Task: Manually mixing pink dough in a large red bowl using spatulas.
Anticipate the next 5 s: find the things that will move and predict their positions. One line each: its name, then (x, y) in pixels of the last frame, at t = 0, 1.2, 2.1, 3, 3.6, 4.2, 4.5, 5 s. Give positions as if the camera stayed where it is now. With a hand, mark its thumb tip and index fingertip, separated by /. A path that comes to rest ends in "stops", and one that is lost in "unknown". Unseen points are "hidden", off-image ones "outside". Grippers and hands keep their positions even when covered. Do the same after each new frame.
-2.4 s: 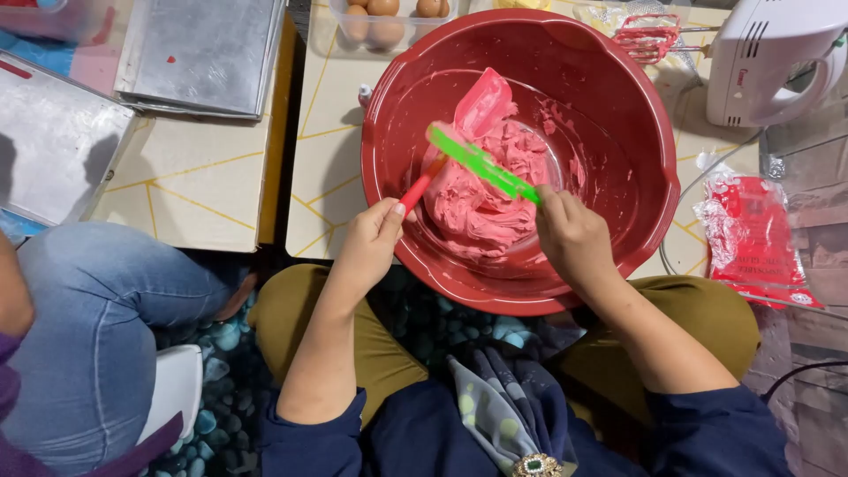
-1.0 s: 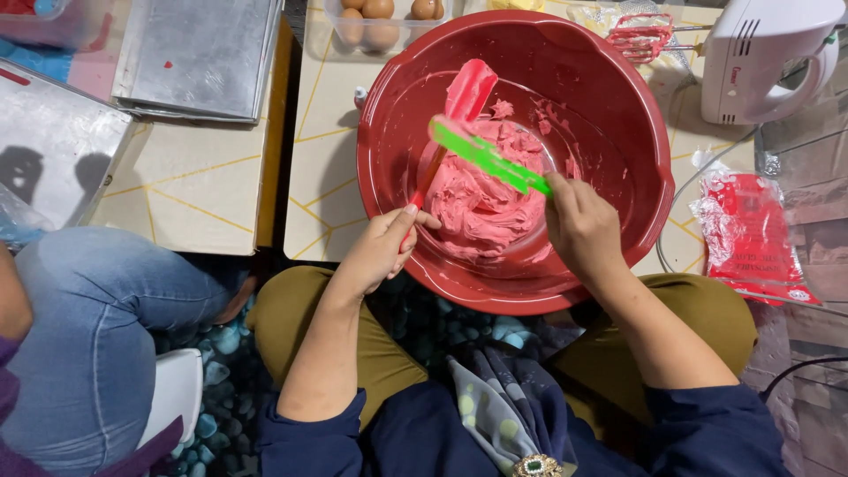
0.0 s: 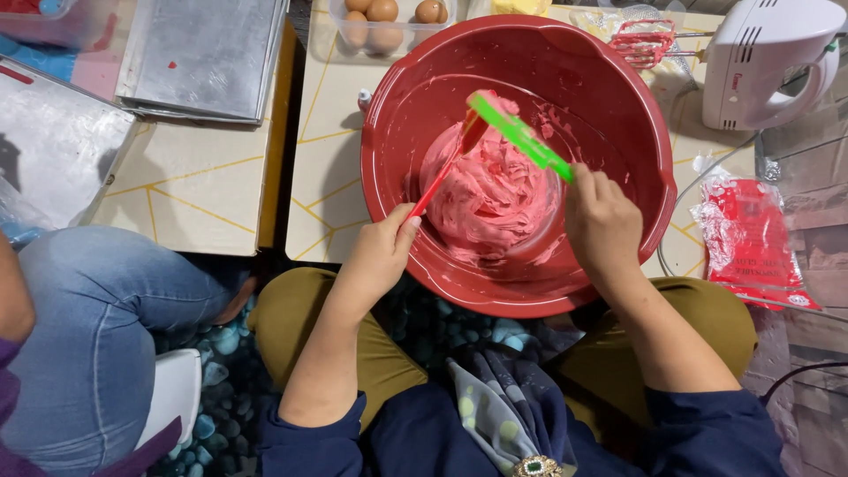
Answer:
red spatula: (448, 162) (444, 165) (483, 171) (469, 155) (474, 155) (470, 151) (479, 171) (446, 140)
green spatula: (530, 143) (496, 169) (577, 107) (591, 104) (583, 114) (595, 104) (555, 130) (525, 152)
left hand: (415, 220)/(424, 213) (413, 209)/(428, 223) (434, 216)/(424, 240) (431, 215)/(424, 243) (437, 213)/(424, 236) (431, 211)/(424, 231) (442, 218)/(444, 211) (410, 202)/(423, 212)
right hand: (578, 186)/(577, 171) (549, 200)/(543, 183) (612, 158)/(612, 142) (619, 157)/(616, 146) (615, 164)/(615, 152) (609, 162)/(607, 153) (569, 174)/(549, 188) (557, 189)/(556, 181)

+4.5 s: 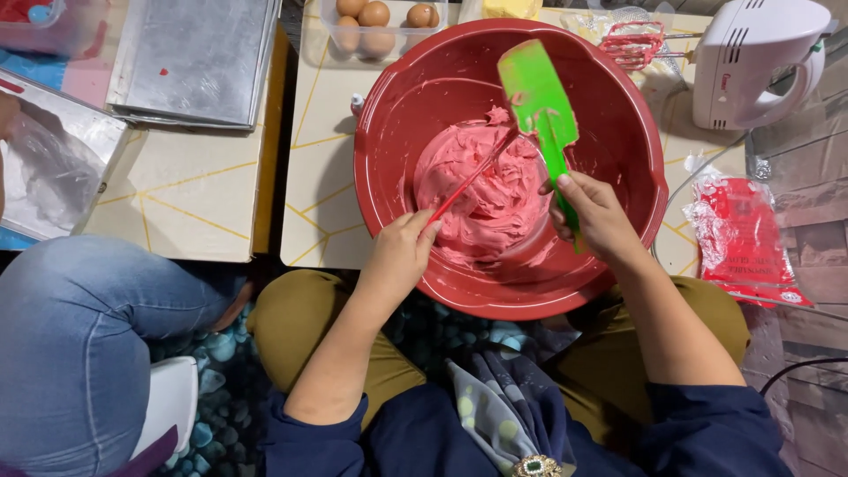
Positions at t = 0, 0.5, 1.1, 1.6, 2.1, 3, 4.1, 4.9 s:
red spatula: (473, 175) (440, 144) (452, 152) (468, 155) (456, 145) (432, 150) (444, 140) (449, 153)
green spatula: (549, 133) (519, 155) (533, 139) (571, 106) (504, 151) (536, 159) (552, 149) (531, 141)
left hand: (437, 222)/(439, 214) (405, 207)/(418, 216) (410, 210)/(421, 210) (413, 220)/(429, 224) (422, 216)/(413, 195) (398, 213)/(393, 192) (415, 203)/(413, 184) (415, 220)/(410, 197)
right hand: (563, 176)/(543, 190) (552, 192)/(550, 184) (572, 186)/(569, 172) (600, 163)/(597, 148) (547, 198)/(544, 182) (568, 202)/(576, 204) (564, 184)/(556, 205) (567, 186)/(564, 176)

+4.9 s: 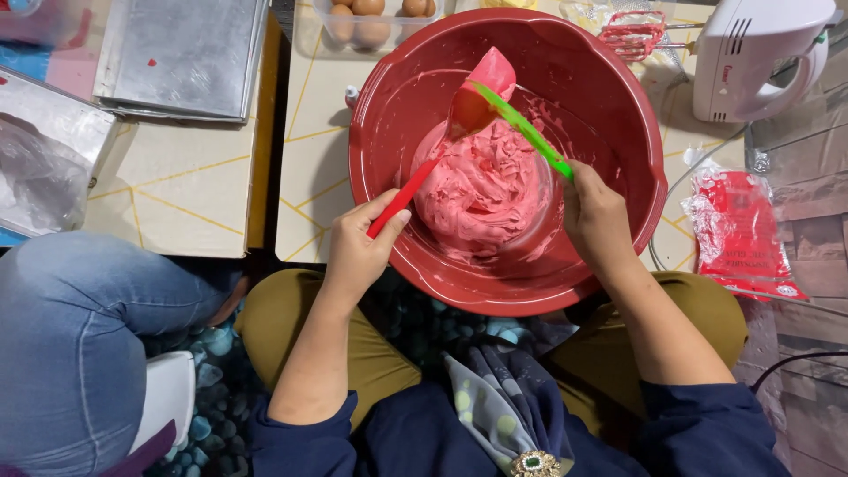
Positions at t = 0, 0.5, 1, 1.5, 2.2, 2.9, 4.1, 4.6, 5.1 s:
red spatula: (444, 144) (440, 149) (418, 129) (430, 138) (415, 140) (432, 135) (420, 152) (423, 151) (425, 147)
green spatula: (527, 131) (564, 111) (528, 140) (516, 140) (537, 139) (533, 140) (517, 150) (523, 152) (467, 197)
left hand: (410, 213)/(404, 190) (404, 217)/(399, 196) (392, 205)/(389, 186) (395, 209)/(392, 189) (386, 207)/(384, 188) (404, 205)/(407, 190) (391, 212)/(387, 195) stops
right hand: (564, 178)/(560, 167) (570, 170)/(557, 176) (542, 188)/(529, 200) (562, 183)/(558, 173) (575, 187)/(580, 190) (549, 188)/(538, 208) (552, 207)/(558, 212) (559, 206)/(564, 217) (523, 228)/(525, 220)

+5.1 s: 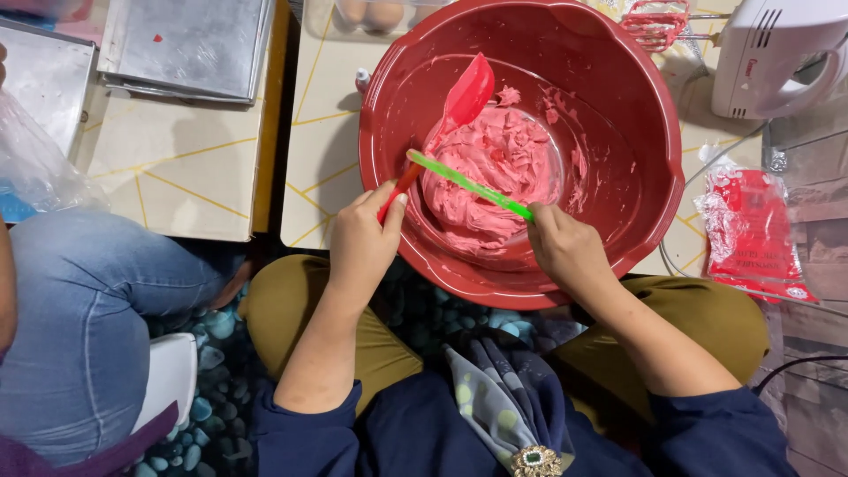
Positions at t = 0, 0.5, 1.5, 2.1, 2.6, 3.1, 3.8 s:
red spatula: (437, 135) (448, 129) (459, 131) (447, 123) (446, 129) (470, 145) (445, 134)
green spatula: (477, 188) (467, 187) (519, 148) (477, 185) (587, 110) (562, 115) (555, 122)
left hand: (400, 199)/(398, 181) (405, 202)/(407, 188) (409, 207)/(418, 173) (409, 191)/(418, 192) (399, 197)/(406, 184) (426, 204)/(432, 182) (400, 204)/(406, 176)
right hand: (534, 222)/(535, 214) (527, 221)/(530, 213) (559, 200)/(567, 197) (537, 216)/(536, 205) (615, 166)/(623, 169) (581, 166)/(562, 161) (592, 179)/(592, 161)

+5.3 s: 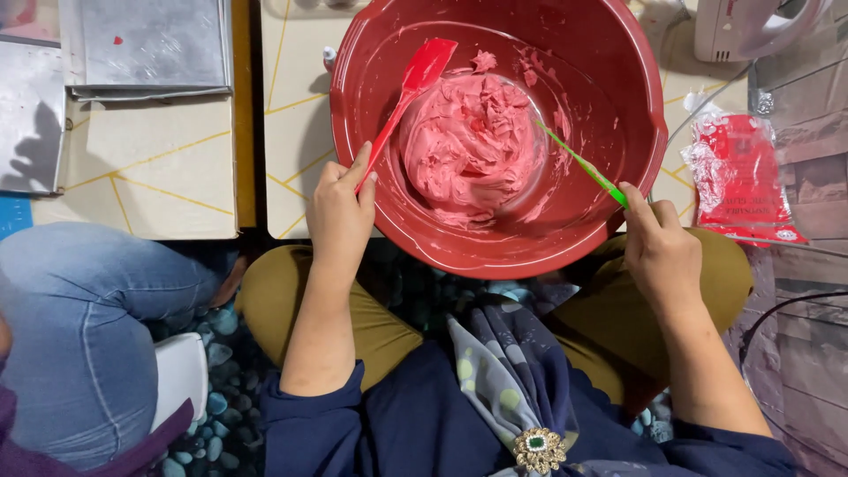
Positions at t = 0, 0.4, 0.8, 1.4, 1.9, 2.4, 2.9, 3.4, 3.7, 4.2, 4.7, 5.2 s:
red spatula: (399, 113) (397, 112) (482, 108) (510, 133) (498, 136) (477, 120) (465, 109) (484, 131) (475, 129) (449, 111) (479, 130) (460, 108)
green spatula: (587, 167) (586, 172) (578, 155) (547, 130) (546, 125) (566, 121) (618, 54) (523, 102) (526, 112) (539, 129) (597, 67) (590, 86)
left hand: (369, 177)/(367, 143) (370, 176)/(367, 142) (427, 192)/(432, 148) (434, 213)/(446, 180) (438, 204)/(432, 184) (419, 197)/(413, 191) (417, 191)/(418, 201) (437, 200)/(453, 201) (428, 199)/(446, 197) (406, 187)/(423, 190) (428, 202)/(444, 203) (412, 193)/(429, 192)
right hand: (633, 213)/(628, 186) (636, 206)/(624, 184) (624, 183)/(633, 171) (592, 153)/(606, 139) (590, 151)/(604, 137) (616, 154)/(631, 137) (639, 134)/(619, 160) (586, 150)/(580, 121) (589, 158)/(584, 130) (599, 173)/(595, 145) (634, 136)/(606, 139) (632, 147)/(610, 158)

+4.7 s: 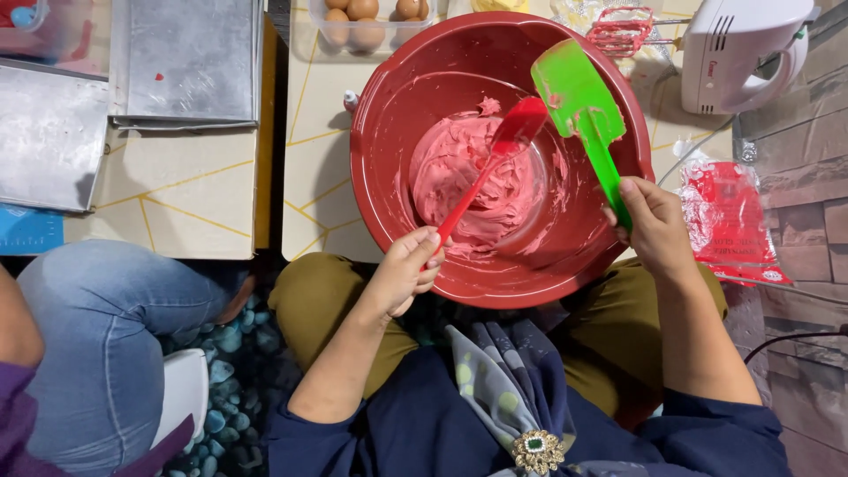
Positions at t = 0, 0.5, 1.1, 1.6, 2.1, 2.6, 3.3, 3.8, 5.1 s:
red spatula: (486, 172) (470, 154) (484, 178) (472, 176) (413, 140) (402, 140) (393, 137) (457, 149) (617, 158)
green spatula: (592, 127) (586, 141) (565, 151) (534, 176) (610, 63) outside outside outside hidden
large red mixing bowl: (502, 160) (502, 160) (502, 160) (502, 160) (502, 160) (502, 160) (502, 160) (502, 160) (508, 138)
left hand: (437, 236)/(452, 237) (423, 227)/(439, 227) (430, 239)/(448, 238) (425, 233)/(442, 231) (381, 210)/(393, 219) (369, 213)/(378, 225) (363, 209)/(372, 223) (435, 240)/(450, 232) (410, 197)/(381, 186)
right hand: (628, 183)/(602, 184) (626, 191)/(606, 201) (624, 188)/(619, 161) (599, 206)/(592, 182) (654, 109)/(663, 94) outside outside (498, 212)/(483, 201) (647, 211)/(648, 205)

